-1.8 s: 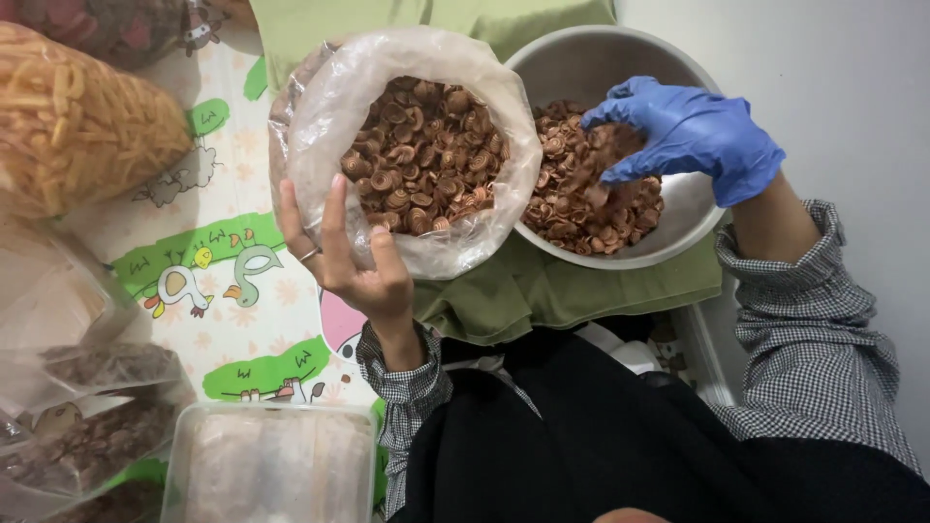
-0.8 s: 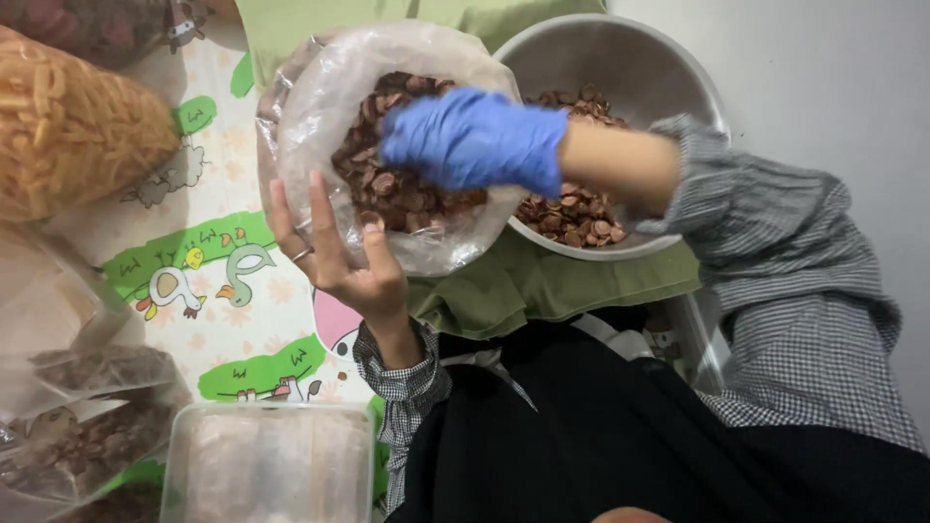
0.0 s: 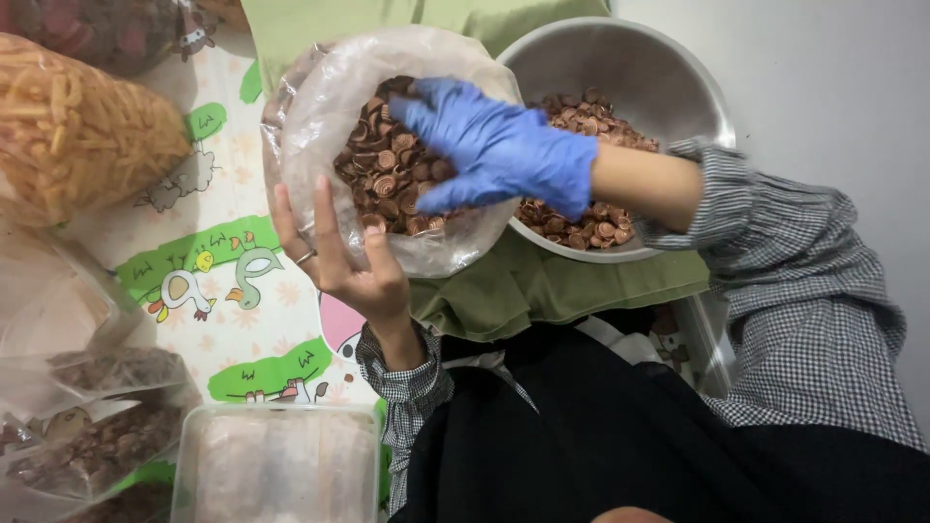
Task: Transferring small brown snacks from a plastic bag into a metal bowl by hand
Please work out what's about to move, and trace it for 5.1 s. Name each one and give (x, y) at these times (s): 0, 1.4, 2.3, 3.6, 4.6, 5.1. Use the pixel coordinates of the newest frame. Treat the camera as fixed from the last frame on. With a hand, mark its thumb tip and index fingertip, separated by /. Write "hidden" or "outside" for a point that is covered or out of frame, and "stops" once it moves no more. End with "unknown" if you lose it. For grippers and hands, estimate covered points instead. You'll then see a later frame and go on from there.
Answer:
handful of brown snacks: hidden (391, 159) (589, 103) hidden hidden hidden
handful of brown snacks: hidden hidden hidden hidden (420, 149) (585, 77)
right hand: (382, 174)/(383, 113) (409, 168)/(390, 157) (593, 114)/(569, 106) (433, 239)/(369, 150) (423, 159)/(386, 139) (576, 96)/(565, 71)

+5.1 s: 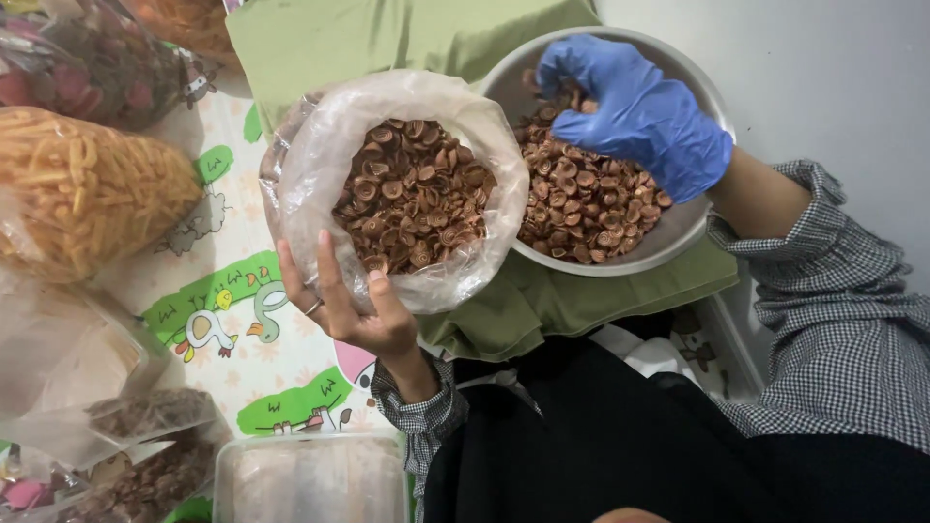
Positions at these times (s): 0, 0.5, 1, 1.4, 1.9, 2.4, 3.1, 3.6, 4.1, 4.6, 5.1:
handful of brown snacks: (567, 96) (574, 150) hidden hidden hidden hidden hidden hidden hidden hidden hidden
right hand: (560, 115)/(547, 93) (561, 164)/(551, 145) (410, 240)/(377, 205) (393, 265)/(348, 220) (358, 200)/(333, 149) (386, 229)/(366, 204) (382, 221)/(371, 189) (407, 199)/(372, 192) (413, 277)/(355, 186) (420, 257)/(356, 217) (397, 237)/(360, 195)

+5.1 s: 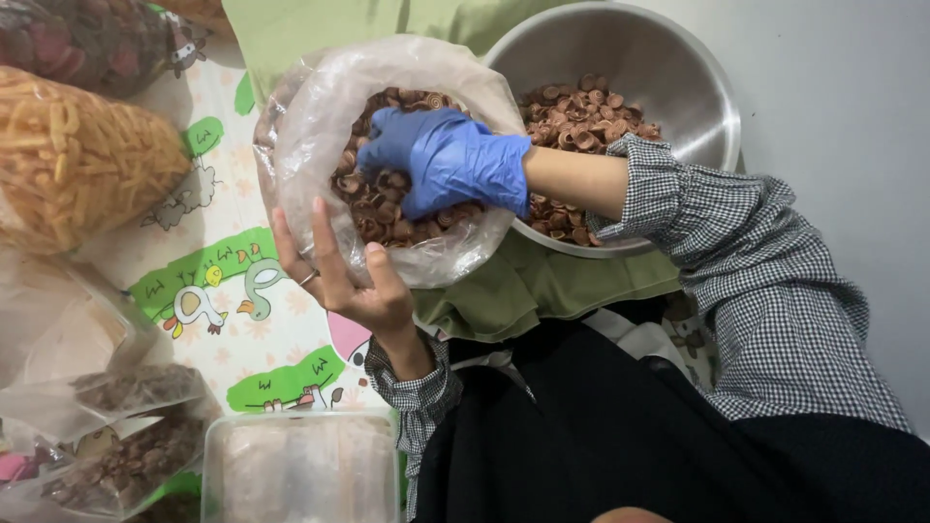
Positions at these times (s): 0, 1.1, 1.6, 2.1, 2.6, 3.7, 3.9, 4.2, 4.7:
handful of brown snacks: (389, 180) (578, 101) hidden hidden hidden hidden hidden hidden hidden
handful of brown snacks: hidden hidden hidden hidden hidden hidden hidden (395, 182) (381, 161)
right hand: (397, 214)/(360, 169) (567, 121)/(552, 79) (511, 122)/(494, 113) (374, 244)/(361, 224) (476, 206)/(426, 167) (427, 211)/(363, 147) (431, 211)/(374, 160) (429, 199)/(371, 162) (373, 205)/(347, 153)

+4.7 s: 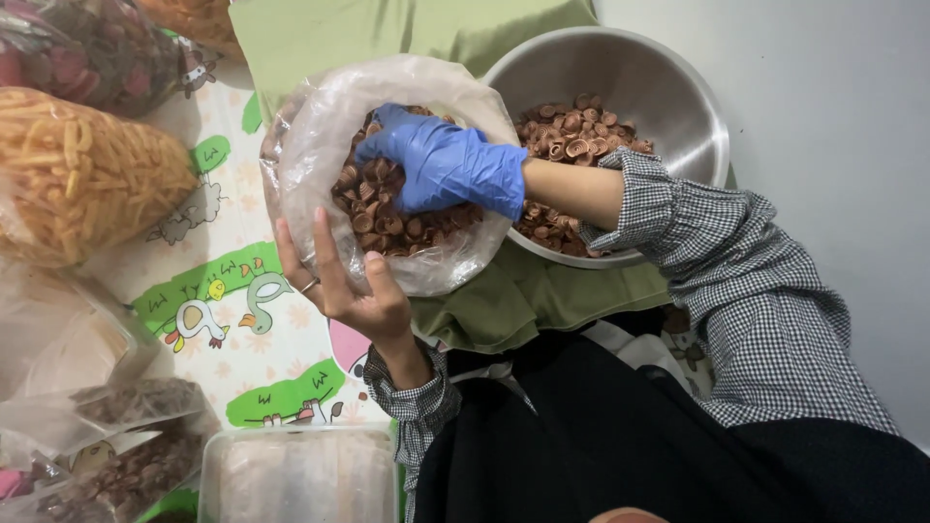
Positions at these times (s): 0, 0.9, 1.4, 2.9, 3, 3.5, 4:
open plastic bag of brown snacks: (391, 176) (400, 174) (331, 162) (322, 185) (319, 183) (325, 180) (342, 173)
handful of brown snacks: (384, 174) (576, 119) hidden hidden hidden hidden hidden
left hand: (372, 249)/(316, 208) (371, 274)/(289, 274) (378, 264)/(370, 256) (352, 288)/(341, 284) (354, 288)/(339, 282) (371, 277)/(359, 267) (278, 312)/(278, 287)
right hand: (376, 216)/(352, 167) (555, 122)/(552, 118) (423, 112)/(420, 136) (429, 167)/(445, 143) (425, 164)/(445, 124) (368, 143)/(360, 105) (334, 245)/(331, 123)

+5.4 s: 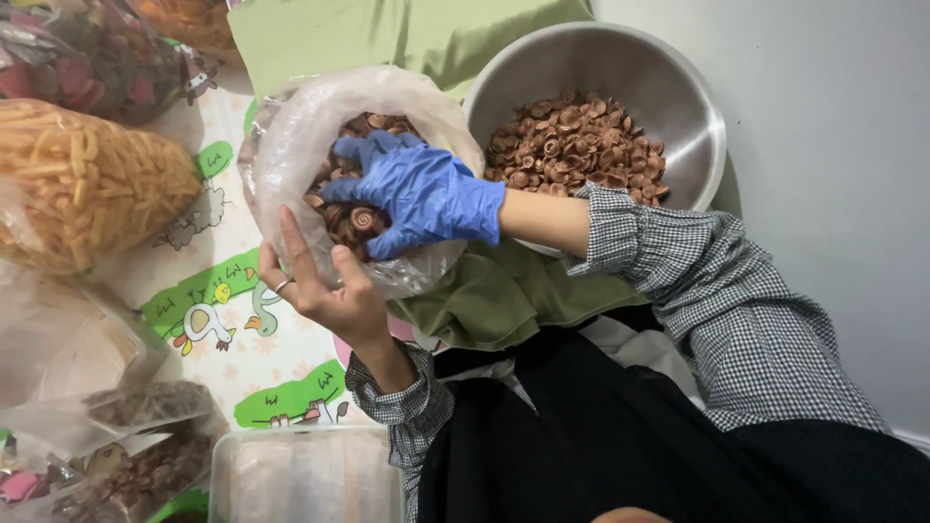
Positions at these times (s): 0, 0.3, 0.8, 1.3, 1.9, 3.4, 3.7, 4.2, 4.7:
open plastic bag of brown snacks: (363, 182) (377, 186) stops
handful of brown snacks: hidden hidden (383, 218) (386, 212) (369, 188) (577, 88) (551, 123) hidden hidden
left hand: (336, 244)/(283, 216) (347, 240)/(306, 209) (334, 235)/(300, 206) (343, 236)/(294, 210) stops
right hand: (358, 263)/(317, 195) (393, 269)/(341, 199) (381, 264)/(334, 192) (391, 250)/(349, 185) (368, 214)/(346, 171) (561, 115)/(563, 86) (529, 135)/(517, 106) (383, 266)/(340, 230) (370, 252)/(338, 170)

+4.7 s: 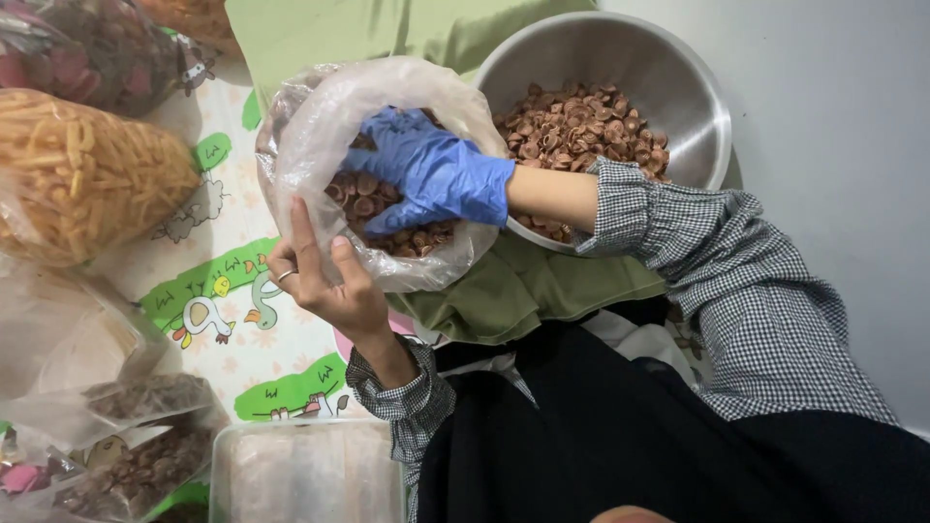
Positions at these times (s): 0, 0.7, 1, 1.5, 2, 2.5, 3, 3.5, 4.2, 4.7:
handful of brown snacks: hidden hidden (366, 205) (365, 198) (384, 190) (468, 132) (572, 118) (570, 126) hidden hidden
right hand: (370, 245)/(338, 162) (365, 240)/(335, 173) (371, 238)/(333, 184) (358, 226)/(330, 180) (371, 212)/(345, 180) (441, 136)/(431, 136) (566, 132)/(546, 111) (573, 120)/(548, 100) (558, 132)/(538, 104) (452, 167)/(423, 147)

